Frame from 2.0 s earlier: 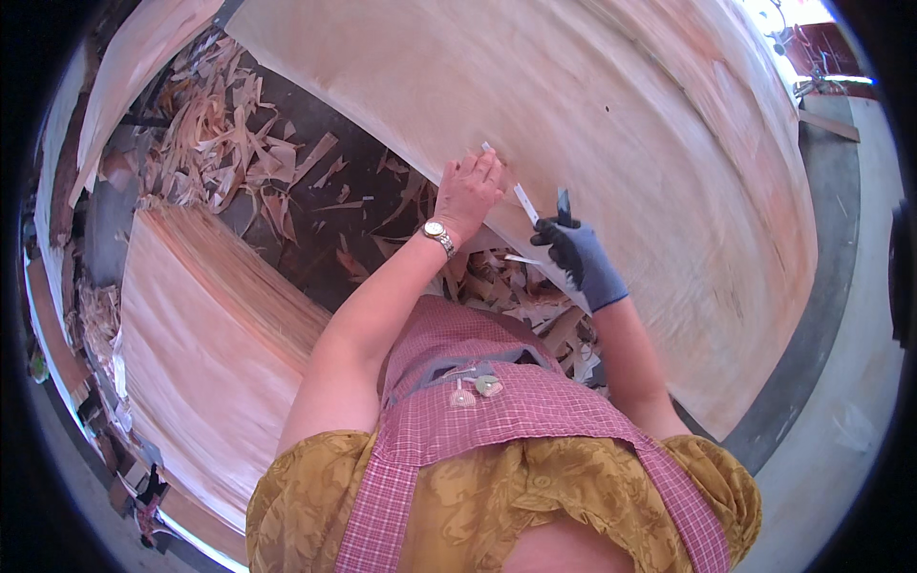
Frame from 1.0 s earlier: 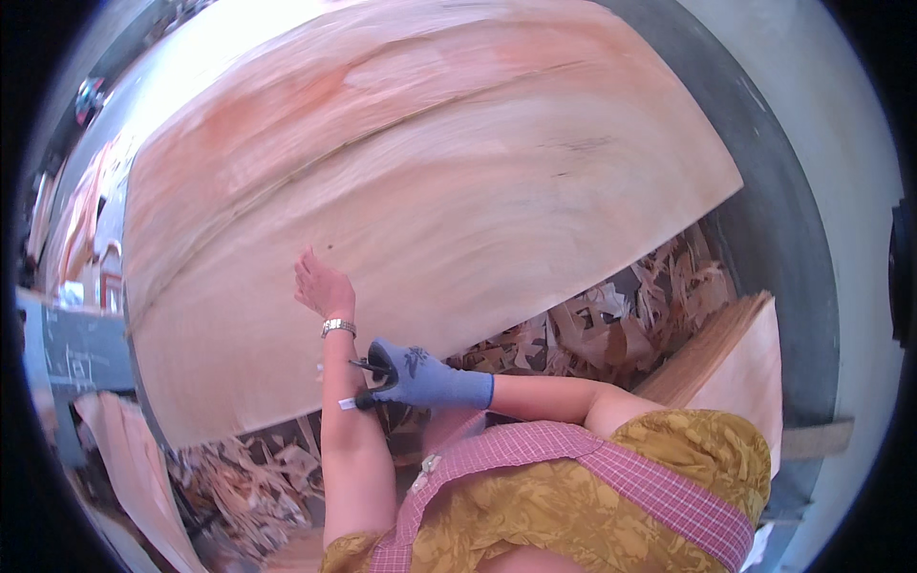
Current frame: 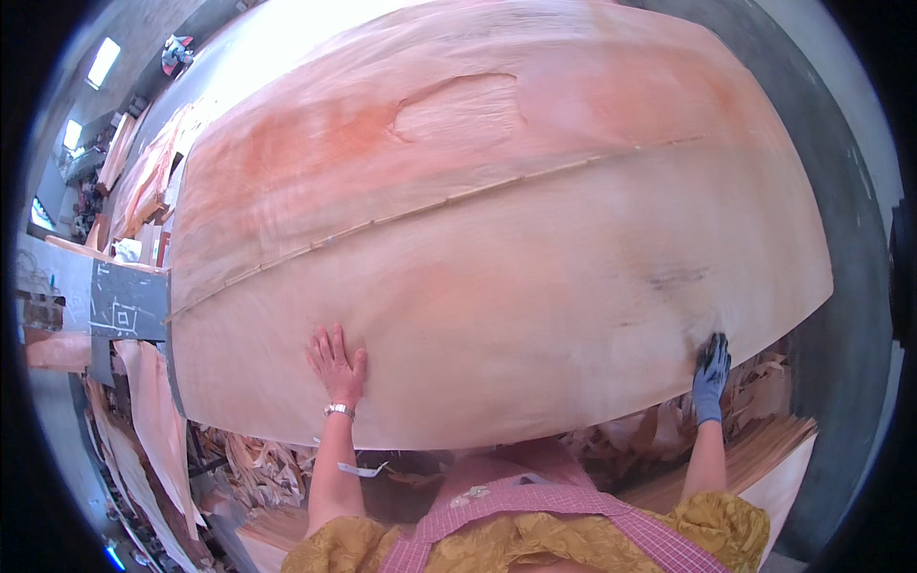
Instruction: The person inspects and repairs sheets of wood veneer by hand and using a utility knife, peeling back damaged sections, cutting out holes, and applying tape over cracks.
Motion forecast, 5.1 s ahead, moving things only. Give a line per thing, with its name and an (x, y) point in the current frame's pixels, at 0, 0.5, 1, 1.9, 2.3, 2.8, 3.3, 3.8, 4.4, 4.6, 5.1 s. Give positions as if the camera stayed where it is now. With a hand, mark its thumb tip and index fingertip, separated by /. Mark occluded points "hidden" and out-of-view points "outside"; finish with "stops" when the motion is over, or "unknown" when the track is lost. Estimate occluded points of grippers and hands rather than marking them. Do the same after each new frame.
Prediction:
utility knife: (702, 354) (700, 270) (721, 323) (721, 310) (529, 359) (443, 356) (400, 378) (357, 412) (343, 403) (348, 394) (364, 379)
large veneer sheet with a hole: (473, 236) (489, 240) (487, 244) (484, 262) (428, 267) (344, 289) (330, 288) (356, 277) (381, 269) (351, 278) (182, 266)
long bamboo stick: (430, 206) (430, 206) (430, 206) (430, 206) (413, 348) (330, 345) (304, 357) (305, 395) (323, 385) (316, 370) (267, 338)
white tape strip: (361, 470) (359, 445) (388, 497) (394, 524) (378, 507) (325, 480) (321, 487) (291, 526) (277, 518) (281, 539) (312, 553)
left hand: (361, 352)/(336, 326) (364, 326)/(333, 303) (402, 371)/(364, 347) (409, 400)/(372, 380) (354, 391)/(327, 376) (252, 426)/(265, 430) (248, 429)/(256, 432) (241, 452)/(246, 451) (240, 452)/(246, 456) (242, 472)/(250, 472) (261, 503)/(265, 501)
right hand: (705, 352)/(718, 335) (702, 274)/(711, 256) (722, 320)/(728, 299) (725, 302)/(732, 285) (543, 337)/(526, 317) (440, 357)/(439, 338) (398, 373)/(394, 359) (360, 403)/(358, 389) (352, 399)/(346, 383) (353, 392)/(342, 373) (366, 382)/(362, 364)

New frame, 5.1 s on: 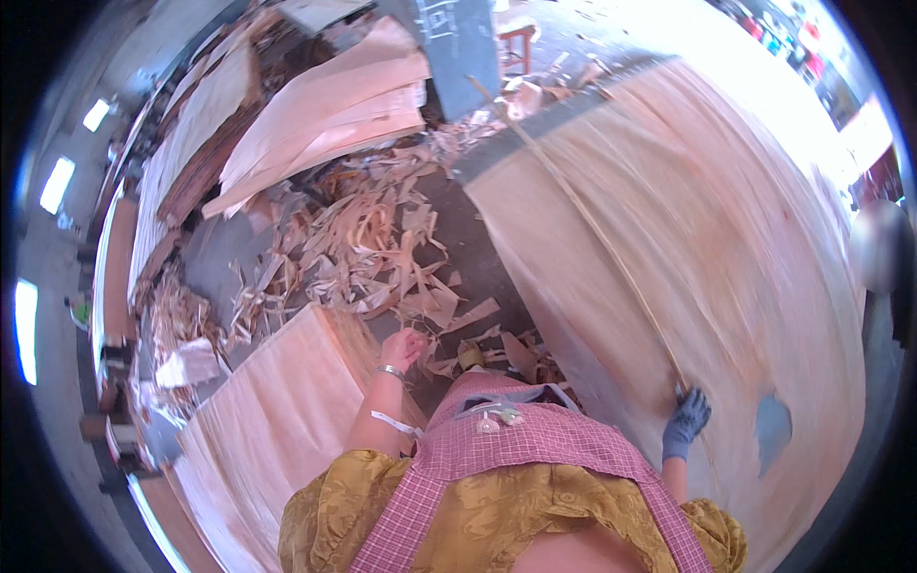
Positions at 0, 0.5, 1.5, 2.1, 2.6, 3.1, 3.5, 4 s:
utility knife: (681, 395) (592, 288) (403, 114) (383, 81) (395, 72) (397, 60) (394, 82) (521, 126)
long bamboo stick: (616, 258) (591, 195) (640, 284) stops
narrow veneer sheet: (322, 112) (322, 112) (322, 112) (341, 98) (339, 90) (340, 90) (358, 105) (481, 75)
white tape strip: (396, 424) (350, 353) (332, 127) (319, 120) (312, 115) (297, 128) (269, 168) (329, 130)
left hand: (406, 329)/(409, 332) (366, 253)/(372, 255) (355, 90)/(351, 87) (361, 88)/(361, 85) (360, 86)/(358, 85) (330, 94)/(336, 99) (290, 127)/(299, 133) (392, 67)/(398, 69)
right hand: (683, 400)/(693, 389) (645, 277)/(657, 270) (401, 117)/(405, 109) (376, 83)/(379, 85) (385, 73)/(388, 77) (389, 59)/(389, 64) (385, 80)/(388, 81) (511, 102)/(515, 107)

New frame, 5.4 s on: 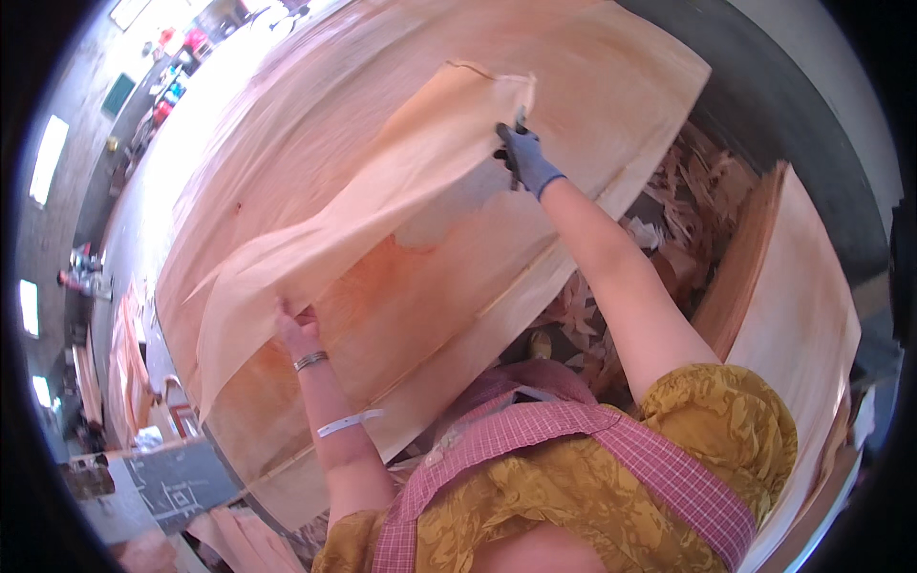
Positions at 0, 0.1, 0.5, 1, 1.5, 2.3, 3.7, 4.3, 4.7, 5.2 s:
utility knife: (519, 126) (536, 133) (559, 172) (521, 147) (525, 172) (404, 230) (533, 210) (537, 110) (368, 240) (387, 213)
narrow veneer sheet: (372, 208) (386, 203) (402, 247) (375, 270) (393, 259) (419, 240) stops
white tape strip: (348, 421) (369, 420) (428, 440) (454, 425) (497, 356) (444, 351) (490, 330) (492, 324) (495, 329) (447, 334)
left hand: (276, 299)/(283, 293) (303, 299)/(309, 294) (350, 336)/(354, 335) (349, 346)/(354, 345) (425, 267)/(390, 265) (380, 256)/(355, 249) (412, 239)/(395, 229) (418, 238)/(398, 228) (419, 231)/(399, 225) (396, 243)/(362, 221)
right hand: (498, 128)/(501, 138) (513, 131)/(517, 142) (544, 176)/(554, 188) (516, 161)/(516, 135) (522, 171)/(524, 148) (414, 234)/(418, 225) (542, 201)/(541, 200) (539, 113)/(535, 114) (376, 235)/(374, 230) (396, 203)/(395, 201)

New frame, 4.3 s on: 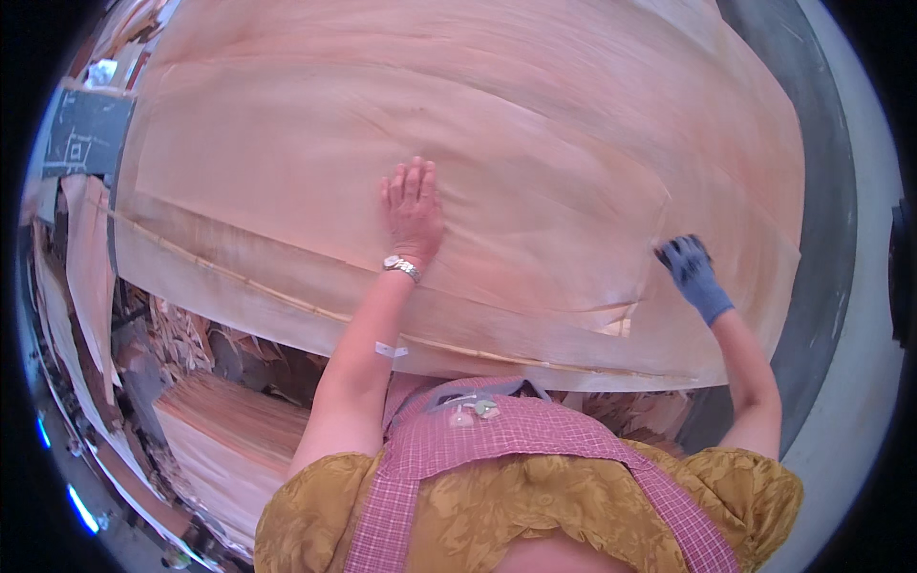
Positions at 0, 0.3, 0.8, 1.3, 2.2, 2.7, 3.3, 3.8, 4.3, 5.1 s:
utility knife: (662, 251) (395, 134) (446, 130) (596, 168) (618, 306) (646, 303) (575, 271) (579, 264) (587, 263) (429, 277)
narrow veneer sheet: (415, 186) (415, 186) (415, 186) (415, 186) (415, 186) (415, 186) (407, 152) (271, 173) (263, 173) (263, 173)
white tape strip: (390, 350) (387, 357) (349, 311) (444, 307) (491, 315) (488, 295) (453, 298) (285, 490) (387, 298) (399, 313)
left hand: (435, 194)/(432, 164) (444, 192)/(436, 164) (415, 169)/(414, 112) (545, 197)/(558, 150) (598, 250)/(618, 197) (604, 233)/(620, 189) (601, 188)/(592, 184) (269, 365)/(264, 365) (436, 167)/(437, 142) (452, 167)/(443, 150)
right hand: (659, 256)/(657, 249) (408, 141)/(413, 133) (465, 134)/(466, 130) (610, 180)/(611, 173) (620, 329)/(628, 312) (637, 306)/(639, 300) (575, 279)/(584, 272) (580, 274)/(589, 265) (587, 276)/(595, 269) (420, 321)/(412, 313)

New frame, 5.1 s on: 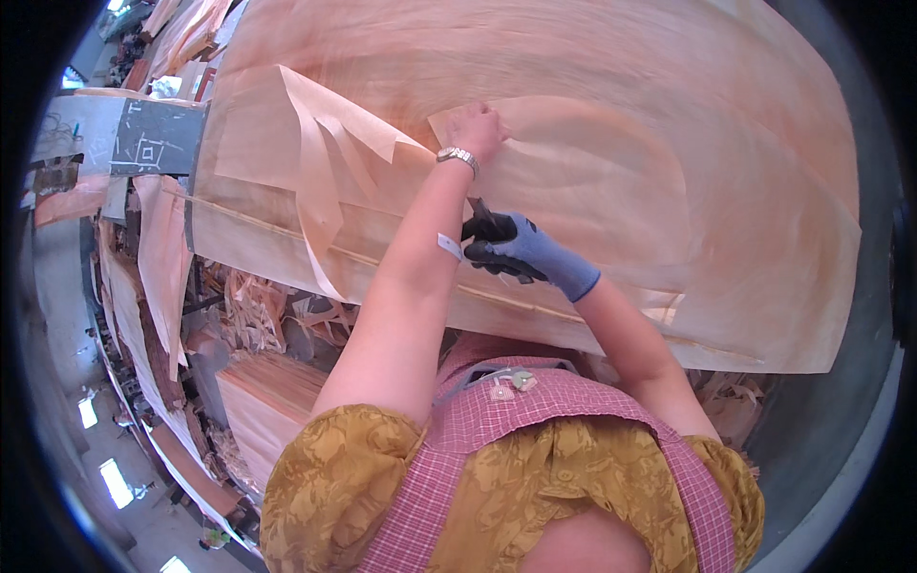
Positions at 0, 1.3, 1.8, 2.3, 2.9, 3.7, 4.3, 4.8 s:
utility knife: (479, 212) (684, 156) (699, 205) (703, 269) (708, 245) (480, 172) (564, 209) (461, 378)
narrow veneer sheet: (330, 150) (330, 150) (330, 150) (330, 150) (330, 150) (330, 150) (298, 158) (332, 128)
white tape strip: (451, 246) hidden hidden (687, 258) (685, 247) (559, 210) (457, 189) (457, 189)
left hand: (504, 136)/(495, 124) (521, 140)/(519, 94) (674, 232)/(690, 203) (677, 231)/(692, 208) (641, 251)/(656, 237) (455, 212)/(458, 178) (358, 197)/(360, 162) (327, 105)/(349, 72)
right hand: (470, 252)/(465, 248) (664, 165)/(672, 165) (692, 215)/(709, 216) (688, 271)/(681, 275) (687, 249)/(686, 248) (467, 188)/(493, 169) (536, 208)/(550, 208) (456, 368)/(460, 369)

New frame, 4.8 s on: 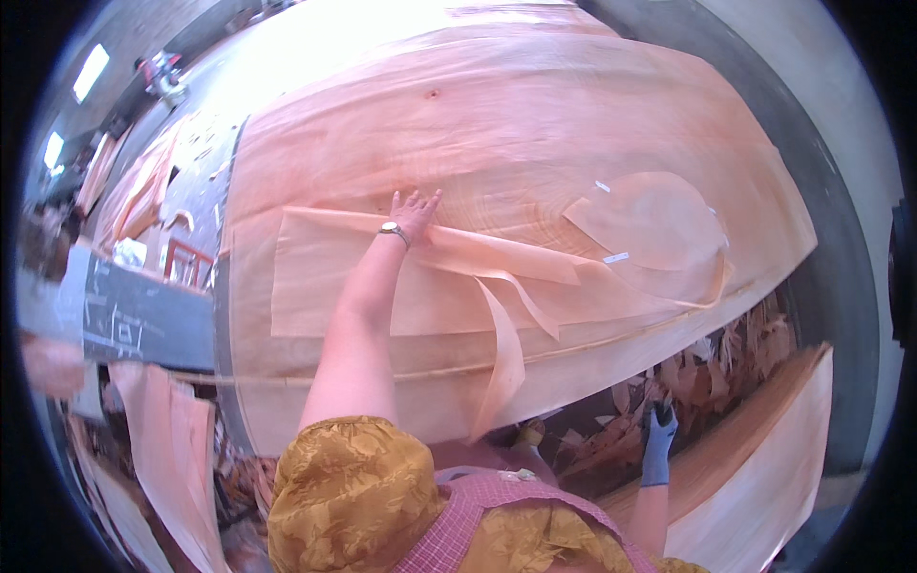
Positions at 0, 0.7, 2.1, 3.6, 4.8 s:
utility knife: (661, 407) (461, 514) (242, 406) (274, 456) outside
large veneer sheet with a hole: (494, 193) (494, 193) (494, 193) (409, 477) outside
long bamboo stick: (458, 368) (458, 368) (330, 372) hidden hidden
narrow veneer sheet: (408, 265) (420, 402) hidden (360, 489) (360, 489)
oval veneer patch: (645, 222) (645, 222) (645, 222) (680, 297) hidden
left hand: (421, 232)/(439, 194) (398, 513)/(409, 497) (334, 319)/(353, 296) (376, 558)/(409, 550) (304, 483)/(315, 470)
right hand: (651, 404)/(654, 403) (448, 495)/(456, 491) (239, 398)/(244, 378) (268, 452)/(282, 457) outside

